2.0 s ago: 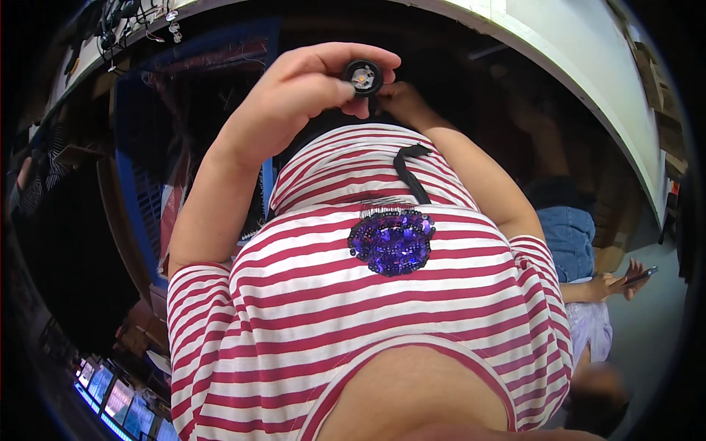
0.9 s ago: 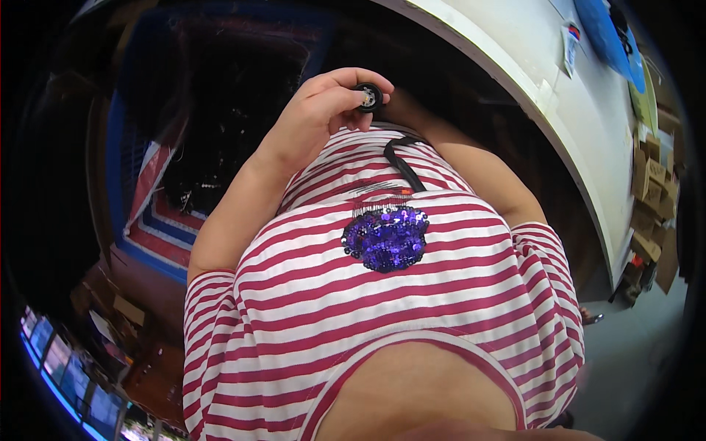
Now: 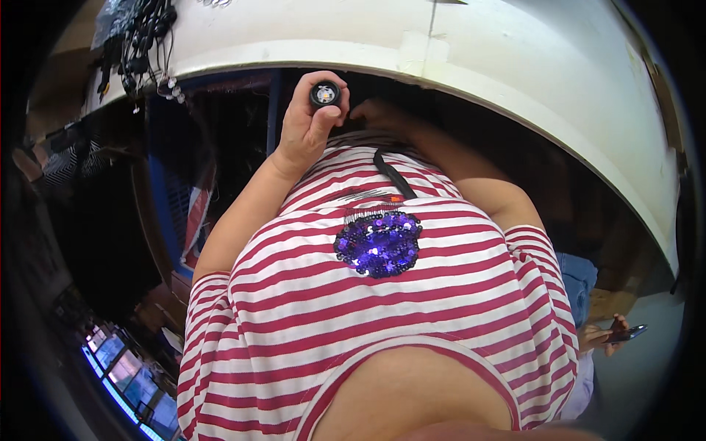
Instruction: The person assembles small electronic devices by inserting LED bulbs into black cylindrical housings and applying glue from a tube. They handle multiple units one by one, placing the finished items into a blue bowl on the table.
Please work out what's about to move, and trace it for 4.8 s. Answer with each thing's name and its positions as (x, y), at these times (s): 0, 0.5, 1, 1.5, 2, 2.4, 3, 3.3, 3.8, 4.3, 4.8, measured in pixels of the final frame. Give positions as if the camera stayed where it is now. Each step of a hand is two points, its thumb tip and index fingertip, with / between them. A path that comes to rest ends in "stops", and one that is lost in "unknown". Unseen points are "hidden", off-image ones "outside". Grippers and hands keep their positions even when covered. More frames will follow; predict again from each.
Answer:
black gooseneck lamp with cable: (324, 95) (264, 77) (199, 79) (223, 53) (259, 31) (282, 33) (295, 37) (301, 35) (268, 41) (262, 49) (293, 43)
clear round lens: hidden hidden outside outside (258, 1) (260, 22) (301, 28) (307, 25) (268, 33) (265, 39) hidden
black plastic ring cap: hidden hidden hidden hidden hidden hidden hidden hidden outside outside (271, 34)
left hand: (335, 108)/(340, 84) (285, 93)/(288, 56) (213, 87)/(207, 48) (218, 68)/(248, 33) (246, 48)/(284, 27) (280, 42)/(301, 33) (296, 48)/(314, 33) (297, 49)/(313, 30) (259, 53)/(290, 37) (257, 64)/(282, 44) (292, 71)/(308, 52)
right hand: (365, 126)/(350, 119) (365, 133)/(364, 121) outside outside (266, 4)/outside (281, 23)/(257, 5) unknown

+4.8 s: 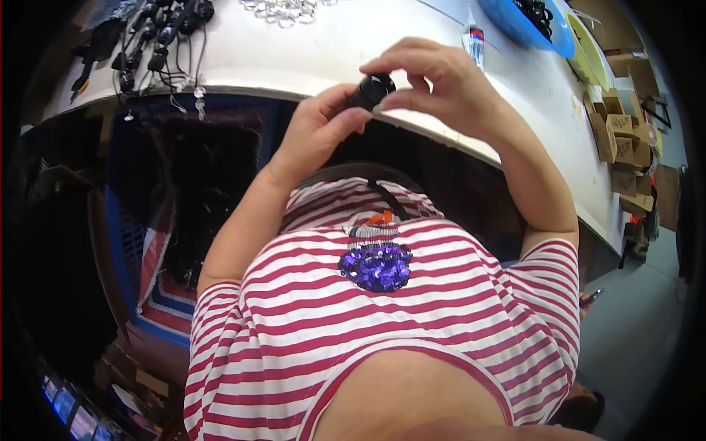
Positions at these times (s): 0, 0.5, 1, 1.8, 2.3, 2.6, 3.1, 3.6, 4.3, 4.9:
black gooseneck lamp with cable: (367, 95) (380, 91) (393, 104) (414, 104) (382, 92) (329, 148) (649, 260) (604, 128) (591, 115) (591, 115)
black plastic ring cap: (378, 85) (387, 88) (396, 99) (408, 94) (370, 75) (286, 27) hidden hidden hidden hidden
left hand: (365, 120)/(374, 105) (371, 115)/(378, 100) (376, 123)/(387, 106) (381, 121)/(386, 107) (359, 104)/(364, 98) (292, 64)/(319, 31) (282, 85)/(310, 52) (306, 99)/(317, 73) (249, 81)/(249, 62) (190, 21)/(179, 24)
right hand: (390, 105)/(372, 75) (380, 112)/(390, 83) (398, 126)/(389, 92) (397, 114)/(410, 92) (391, 107)/(383, 76) (355, 171)/(350, 181) unknown

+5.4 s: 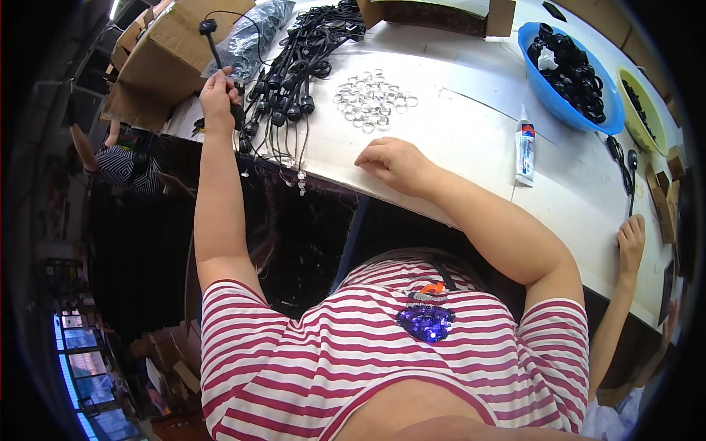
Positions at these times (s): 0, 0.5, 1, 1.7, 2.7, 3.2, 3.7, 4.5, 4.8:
black gooseneck lamp with cable: (222, 72) (222, 80) (283, 71) (272, 68) (236, 65) (212, 58) (188, 69) (231, 97) (238, 90)
left hand: (220, 71)/(231, 69) (226, 88)/(228, 88) (318, 59)/(296, 55) (278, 61)/(275, 62) (239, 54)/(241, 53) (215, 53)/(215, 50) (194, 75)/(194, 66) (226, 107)/(234, 98) (233, 102)/(239, 92)
right hand: (367, 167)/(362, 164) (369, 166)/(363, 162) (368, 167)/(363, 164) (365, 168)/(360, 166) (365, 166)/(359, 163) (371, 165)/(362, 161) (370, 157)/(365, 153) (341, 77)/(333, 55) (293, 109)/(310, 96)

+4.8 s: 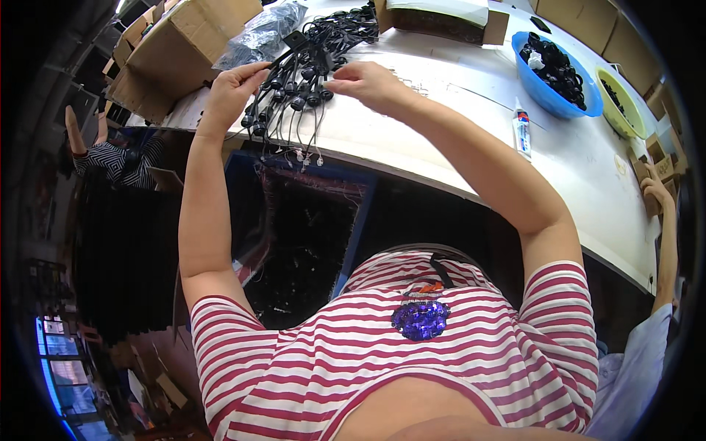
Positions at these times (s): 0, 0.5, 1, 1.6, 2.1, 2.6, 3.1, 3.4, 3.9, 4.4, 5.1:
black gooseneck lamp with cable: (272, 64) (276, 91) (290, 115) (347, 151) (393, 177) (390, 206) (333, 194) (360, 189) (450, 225) (445, 207) (439, 215)
left hand: (266, 73)/(271, 67) (265, 103)/(270, 92) (277, 120)/(287, 108) (261, 113)/(280, 110) (218, 130)/(246, 110) (339, 189)/(356, 167) (284, 180)/(294, 139) (340, 175)/(349, 135) (459, 236)/(463, 215) (432, 232)/(438, 204) (425, 210)/(424, 206)
right hand: (326, 84)/(337, 79) (333, 49)/(339, 59) (307, 96)/(316, 79) (384, 186)/(381, 195) (434, 209)/(427, 213) (426, 238)/(422, 234) (432, 233)/(429, 226) (443, 242)/(436, 230) (457, 217)/(456, 209) (442, 209)/(441, 212) (443, 214)/(441, 217)

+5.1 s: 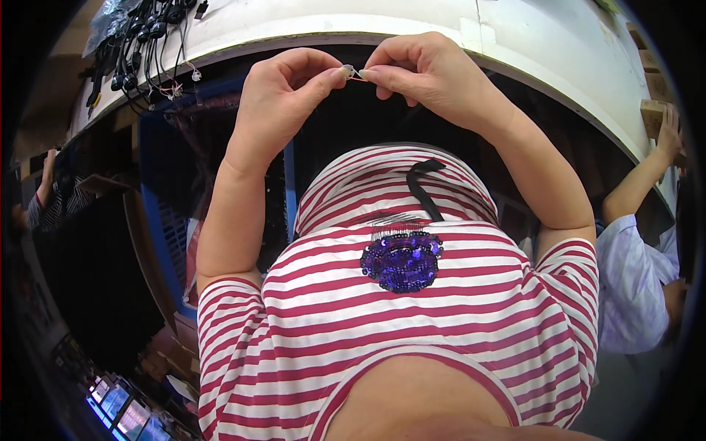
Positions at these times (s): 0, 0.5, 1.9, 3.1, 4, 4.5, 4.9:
black gooseneck lamp with cable: (366, 77) (367, 84) (364, 70) (318, 68) (353, 57) (373, 86) (396, 100)
white and blue glue tube: outside outside outside outside (416, 17) (450, 64) (460, 73)
left hand: (342, 76)/(341, 71) (347, 88)/(346, 86) (349, 69)/(355, 70) (331, 66)/(335, 55) (401, 64)/(393, 50) (421, 104)/(417, 93) (437, 113)/(431, 97)
right hand: (371, 73)/(371, 79) (370, 79)/(373, 85) (383, 78)/(378, 65) (371, 102)/(361, 100) (420, 26)/(421, 18) (432, 70)/(423, 66) (457, 50)/(443, 54)

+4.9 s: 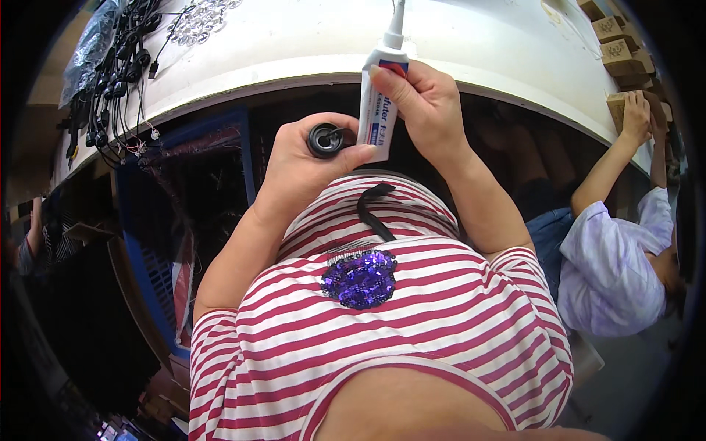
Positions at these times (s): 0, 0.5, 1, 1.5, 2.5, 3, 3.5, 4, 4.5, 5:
black gooseneck lamp with cable: (325, 140) (302, 116) (299, 128) (299, 122) (292, 123) (292, 126) (291, 119) (298, 94) (244, 69) (262, 79)
white and blue glue tube: (382, 101) (354, 139) (344, 148) (346, 148) (400, 139) (370, 140) (378, 131) (410, 3) outside outside
left hand: (367, 146)/(362, 130) (347, 119)/(346, 103) (343, 128)/(339, 117) (341, 130)/(339, 114) (321, 128)/(311, 127) (307, 132)/(318, 114) (316, 125)/(321, 106) (317, 107)/(320, 81) (248, 78)/(274, 42) (245, 82)/(253, 36)
right hand: (375, 78)/(367, 84) (348, 111)/(363, 116) (337, 124)/(355, 127) (338, 120)/(356, 126) (370, 89)/(392, 138) (343, 100)/(344, 144) (333, 98)/(342, 132) outside (340, 154)/(341, 141) (331, 153)/(335, 153)

